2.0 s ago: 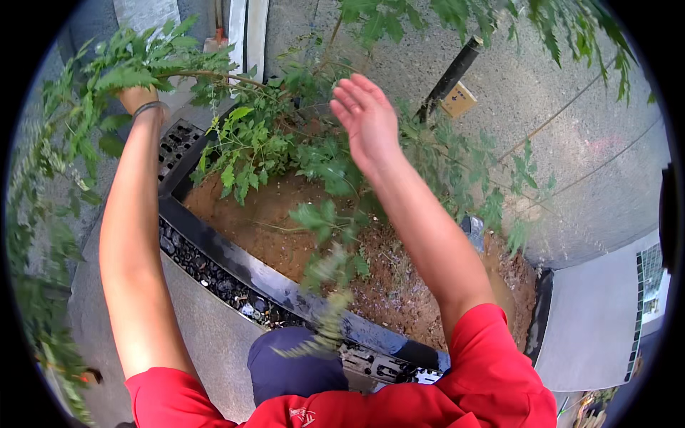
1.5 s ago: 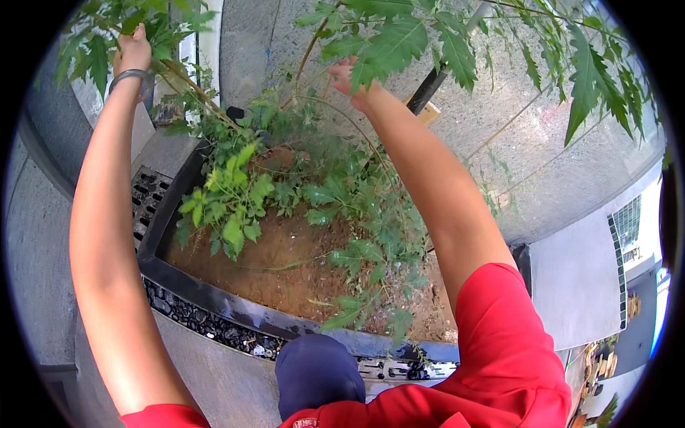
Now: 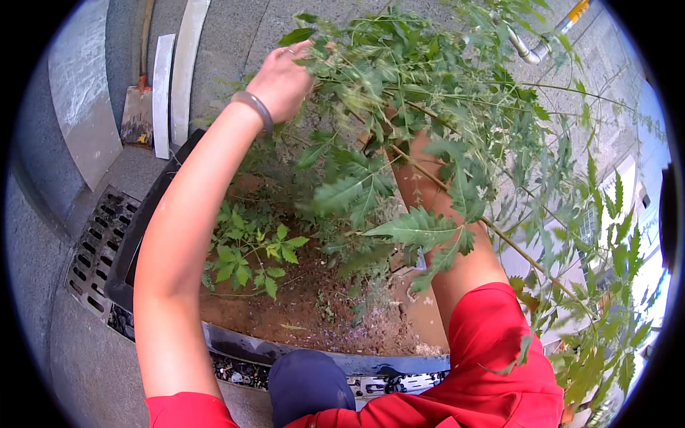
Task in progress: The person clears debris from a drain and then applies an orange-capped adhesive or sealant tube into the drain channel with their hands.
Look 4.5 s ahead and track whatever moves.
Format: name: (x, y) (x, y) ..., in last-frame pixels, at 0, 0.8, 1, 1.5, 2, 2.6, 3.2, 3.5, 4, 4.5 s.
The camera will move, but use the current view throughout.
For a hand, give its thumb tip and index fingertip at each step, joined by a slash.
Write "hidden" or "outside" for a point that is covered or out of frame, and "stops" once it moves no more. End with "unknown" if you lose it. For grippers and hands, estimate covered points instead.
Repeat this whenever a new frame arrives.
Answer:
leafy shrub branches: (369, 75) (311, 37) (351, 74) (346, 33) (381, 31) (387, 51) (372, 57) (350, 49) (381, 69) (369, 86)
left hand: (315, 82)/(331, 67) (263, 32)/(259, 21) (299, 22)/(290, 33) (322, 51)/(326, 50) (314, 50)/(313, 19) (342, 64)/(360, 45) (337, 56)/(344, 49) (319, 32)/(328, 30) (364, 37)/(362, 50) (366, 72)/(369, 54)
right hand: (385, 113)/(383, 100) (393, 105)/(388, 101) (380, 117)/(375, 113) (305, 37)/(311, 23) (333, 14)/(344, 47) (335, 73)/(356, 71) (405, 86)/(400, 87) (394, 64)/(390, 67) (426, 123)/(435, 94) (417, 151)/(437, 117)

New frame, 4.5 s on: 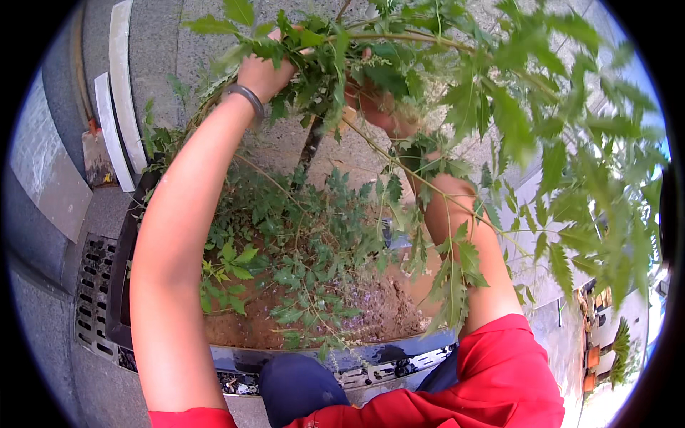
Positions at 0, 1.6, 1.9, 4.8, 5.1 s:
leafy shrub branches: (316, 64) (364, 169) hidden hidden hidden
red-handled scraper: hidden (404, 394) (404, 394) (394, 408) (394, 411)
left hand: (298, 52)/(297, 32) (333, 330)/(333, 328) (272, 352)/(274, 350) (346, 397)/(352, 393) (337, 408)/(344, 403)
right hand: (373, 126)/(393, 81) (401, 350)/(395, 352) (397, 375)/(402, 378) (387, 412)/(388, 402) (377, 376)/(380, 370)

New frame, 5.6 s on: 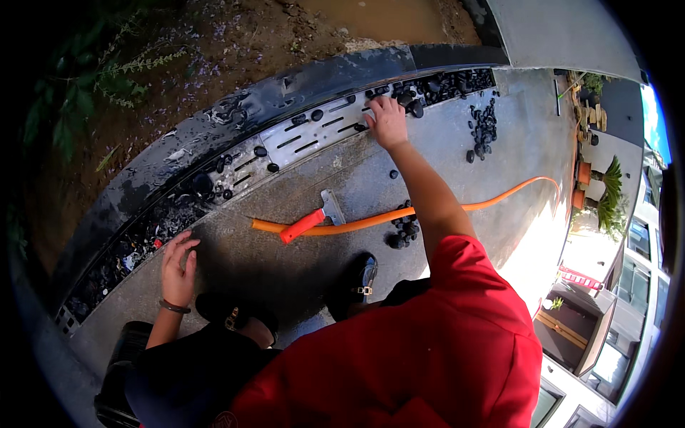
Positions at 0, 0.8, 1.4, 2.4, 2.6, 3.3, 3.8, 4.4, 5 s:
handful of black pebbles: (200, 184) (200, 184) (200, 184) (200, 184) (200, 184) (199, 195) (187, 203) (184, 193) (316, 125)
left hand: (193, 255)/(196, 245) (203, 240)/(206, 231) (202, 235)/(205, 227) (197, 240)/(201, 232) (197, 238)/(200, 230) (181, 222)/(180, 204) (193, 221)/(175, 188) (192, 205)/(183, 181) (192, 207)/(200, 190)
right hand: (366, 117)/(367, 107) (268, 160)/(269, 145) (262, 160)/(265, 150) (260, 152)/(255, 150) (304, 134)/(302, 129) (220, 184)/(212, 168) (204, 213)/(192, 183) (190, 195)/(185, 182) (314, 133)/(321, 129)

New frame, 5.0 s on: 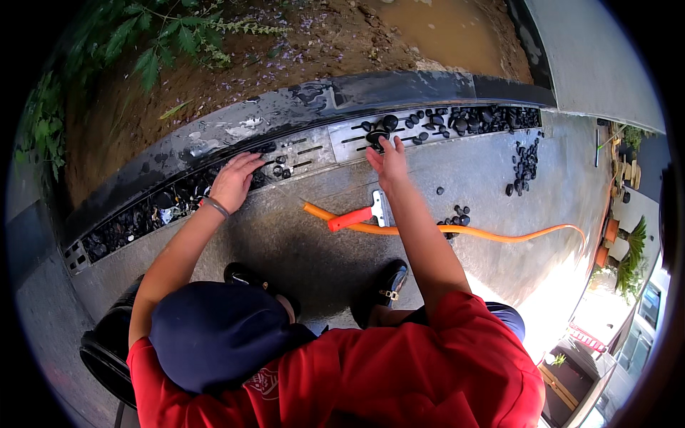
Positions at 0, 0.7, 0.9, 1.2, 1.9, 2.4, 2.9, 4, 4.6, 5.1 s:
small handful of black pebbles: (280, 168) (280, 169) (279, 166) (272, 172) (255, 176) (278, 162) (406, 134) stops
left hand: (249, 176)/(261, 163) (255, 181)/(261, 170) (256, 181)/(257, 175) (254, 182)/(256, 169) (251, 169)/(255, 169) (280, 170)/(276, 155) (273, 186)/(273, 172) (81, 358)/(91, 356) (63, 356)/(63, 340) (245, 198)/(249, 196)
right hand: (378, 137)/(384, 135) (285, 172)/(287, 160) (284, 172)/(280, 161) (280, 178)/(277, 169) (263, 171)/(263, 169) (278, 145)/(269, 151) (383, 144)/(398, 137) (288, 147)/(292, 146) (283, 172)/(276, 168) (271, 187)/(272, 183)

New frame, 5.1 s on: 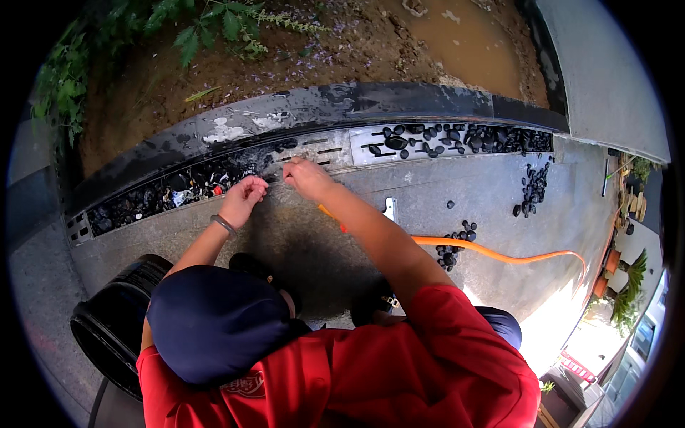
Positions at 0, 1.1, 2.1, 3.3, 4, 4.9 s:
bunch of litter scraps: (183, 197) (183, 197) (183, 197) (189, 196) (175, 200) (160, 189)
left hand: (262, 189)/(266, 188) (255, 174)/(255, 172) (221, 191)/(219, 187) (199, 194)/(180, 190) (180, 202)/(176, 203) (166, 190)/(162, 185)
right hand: (288, 182)/(289, 178) (295, 166)/(300, 159) (401, 141)/(405, 127) (319, 185)/(318, 181) (315, 182)/(314, 178) (319, 188)/(319, 184)

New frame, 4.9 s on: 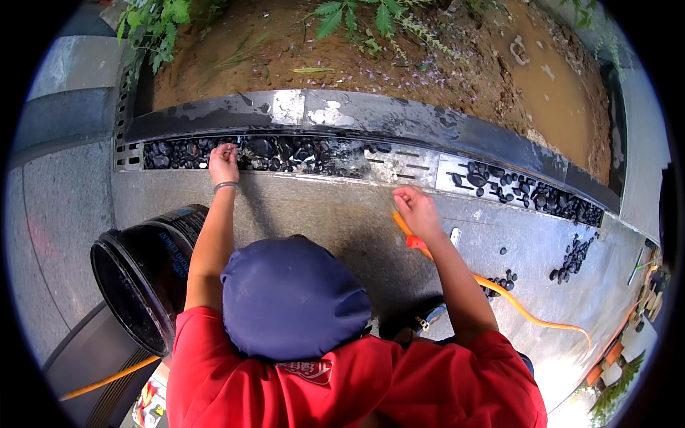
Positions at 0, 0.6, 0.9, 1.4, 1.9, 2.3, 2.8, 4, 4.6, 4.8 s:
bunch of litter scraps: (228, 150) (207, 169) (103, 243) (47, 326) (131, 287) (144, 284) (137, 273) hidden hidden hidden
left hand: (235, 152)/(232, 146) (216, 171)/(212, 166) (92, 249)/(86, 243) (43, 334)/(41, 331) (128, 290)/(126, 281) (135, 282)/(137, 279) (132, 274)/(130, 273) (307, 160)/(309, 152) (295, 160)/(296, 153) (293, 162)/(290, 154)
right hand: (396, 199)/(397, 195) (402, 194)/(401, 189) (403, 183)/(403, 179) (418, 165)/(420, 162) (421, 174)/(421, 170) (418, 176)/(418, 171) (425, 177)/(424, 174) (409, 206)/(411, 204) (399, 208)/(402, 206) (400, 211)/(403, 209)

